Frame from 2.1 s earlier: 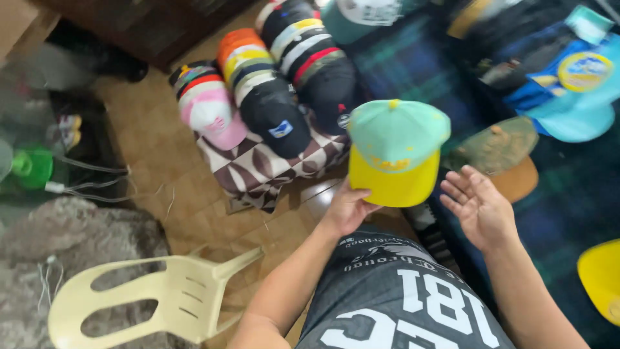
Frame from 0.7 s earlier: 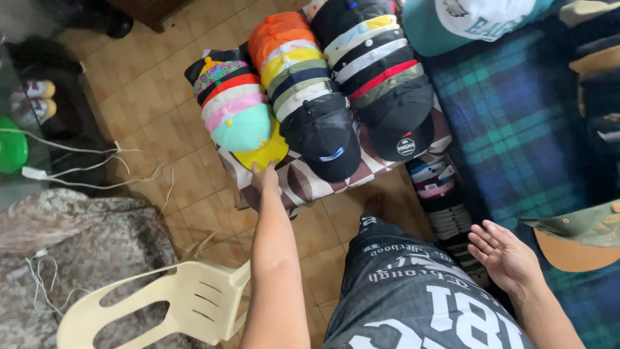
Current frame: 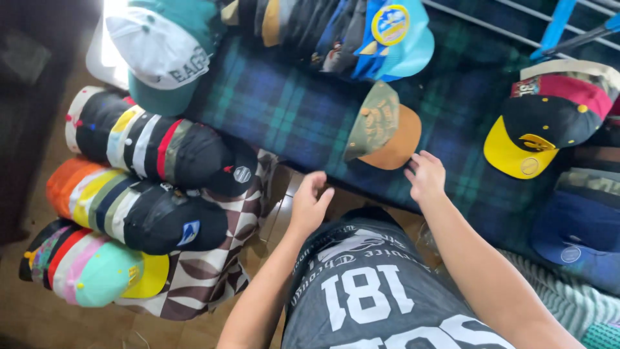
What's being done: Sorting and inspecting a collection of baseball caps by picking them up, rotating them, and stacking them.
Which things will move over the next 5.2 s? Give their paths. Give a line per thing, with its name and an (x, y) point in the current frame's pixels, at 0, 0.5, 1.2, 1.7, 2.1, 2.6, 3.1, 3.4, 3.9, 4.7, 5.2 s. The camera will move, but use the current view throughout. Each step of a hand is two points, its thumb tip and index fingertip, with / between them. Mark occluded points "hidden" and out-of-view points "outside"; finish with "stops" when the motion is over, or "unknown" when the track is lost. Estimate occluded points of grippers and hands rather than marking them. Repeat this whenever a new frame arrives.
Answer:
olive patterned cap with tan brim: (383, 126) (386, 135) (419, 134) (466, 143) (499, 150) (431, 183) (313, 200) (253, 225) (117, 325) (124, 284) (140, 282)
left hand: (331, 189)/(325, 177) (351, 123)/(349, 109) (429, 164)/(423, 140) (392, 151)/(387, 142) (391, 169)/(429, 149) (356, 212)/(378, 191) (294, 231)/(298, 209) (249, 254)/(249, 232) (180, 314)/(157, 318) (176, 270)/(169, 272) (231, 270)/(220, 270)
right hand: (412, 153)/(421, 149) (422, 167)/(454, 129) (452, 155)/(439, 155) (502, 168)/(493, 171) (558, 174)/(519, 139) (470, 101)/(447, 128) (366, 179)/(349, 178) (319, 200)/(311, 188) (246, 250)/(243, 234) (291, 216)/(292, 208) (390, 131)/(388, 132)

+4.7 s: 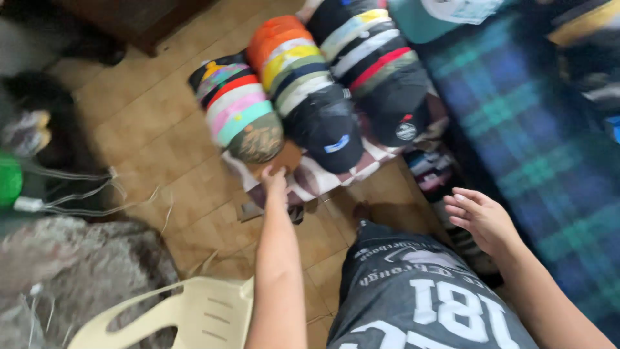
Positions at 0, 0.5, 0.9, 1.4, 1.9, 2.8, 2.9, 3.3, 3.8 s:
olive patterned cap with tan brim: (263, 145) (278, 153) stops
left hand: (283, 168)/(273, 165) (320, 202)/(310, 195) (371, 240)/(360, 227) (470, 233)/(459, 217) outside outside outside outside outside
right hand: (457, 197)/(453, 191) (605, 194)/(597, 192) outside outside outside outside outside outside outside

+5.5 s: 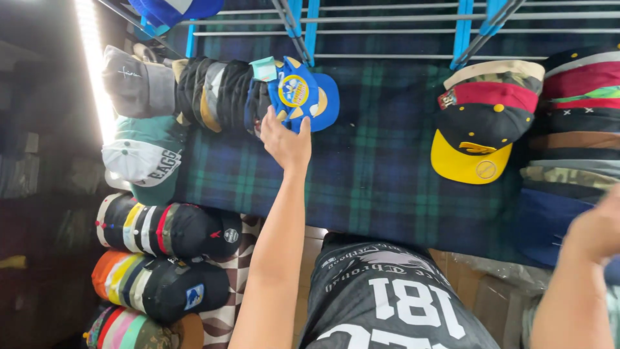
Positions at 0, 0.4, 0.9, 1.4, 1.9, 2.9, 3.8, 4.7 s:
blue Sonic cap: (305, 97) (308, 94) (356, 166) (358, 175) (359, 178) (391, 211) (581, 233) outside
left hand: (305, 119)/(269, 108) (311, 118)/(292, 102) (326, 163)/(317, 134) (330, 183)/(328, 173) (366, 226)/(365, 166) (318, 202)/(378, 193) (520, 270)/(530, 221) (405, 227)/(402, 212)
right hand: (619, 191)/(614, 191) (402, 197)/(408, 186) (377, 190)/(401, 171) (378, 217)/(372, 195) (389, 201)/(383, 204) (349, 259)/(353, 238) (555, 264)/(580, 254) outside

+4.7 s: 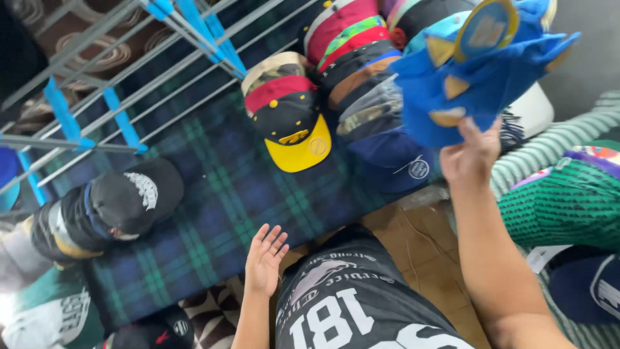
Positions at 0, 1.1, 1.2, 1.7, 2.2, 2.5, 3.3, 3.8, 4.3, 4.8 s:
blue Sonic cap: (475, 73) (278, 128) stops
black Moonrock cap: (138, 196) (138, 196) (132, 190) (140, 201) (178, 200) (165, 198) (250, 194) (278, 200) (301, 203) (283, 193)
left hand: (266, 241)/(267, 226) (136, 239)/(118, 236) (125, 221)/(99, 225) (127, 214)/(122, 212) (79, 245)/(102, 219) (138, 238)/(143, 219) (226, 218)/(230, 216) (256, 227)/(261, 220) (267, 227)/(271, 223) (258, 221)/(261, 219)
right hand: (463, 118)/(493, 99) (307, 170)/(333, 172) (309, 190)/(329, 186) (232, 234)/(223, 211) (185, 235)/(189, 226) (162, 256)/(145, 256) (265, 231)/(265, 226) (300, 234)/(303, 210) (345, 195)/(344, 195) (350, 192)/(345, 184)

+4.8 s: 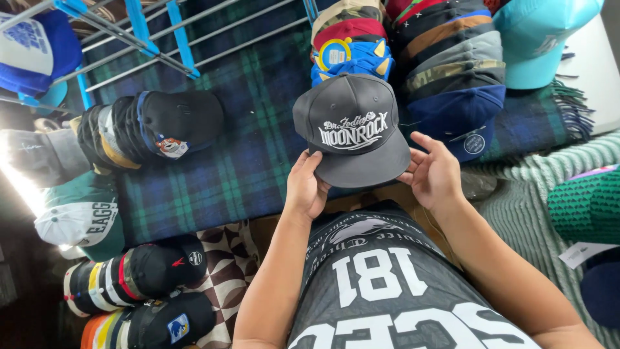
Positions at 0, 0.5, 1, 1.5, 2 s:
black Moonrock cap: (351, 130) (371, 143) (369, 118) (365, 95) (360, 103)
left hand: (318, 154)/(322, 153) (329, 164)/(327, 151) (318, 178)/(318, 171) (247, 189)/(244, 185) (179, 132)/(146, 130)
right hand: (424, 139)/(415, 134) (388, 177)/(397, 165) (382, 144)/(394, 140) (345, 116)/(393, 107) (340, 161)/(373, 148)

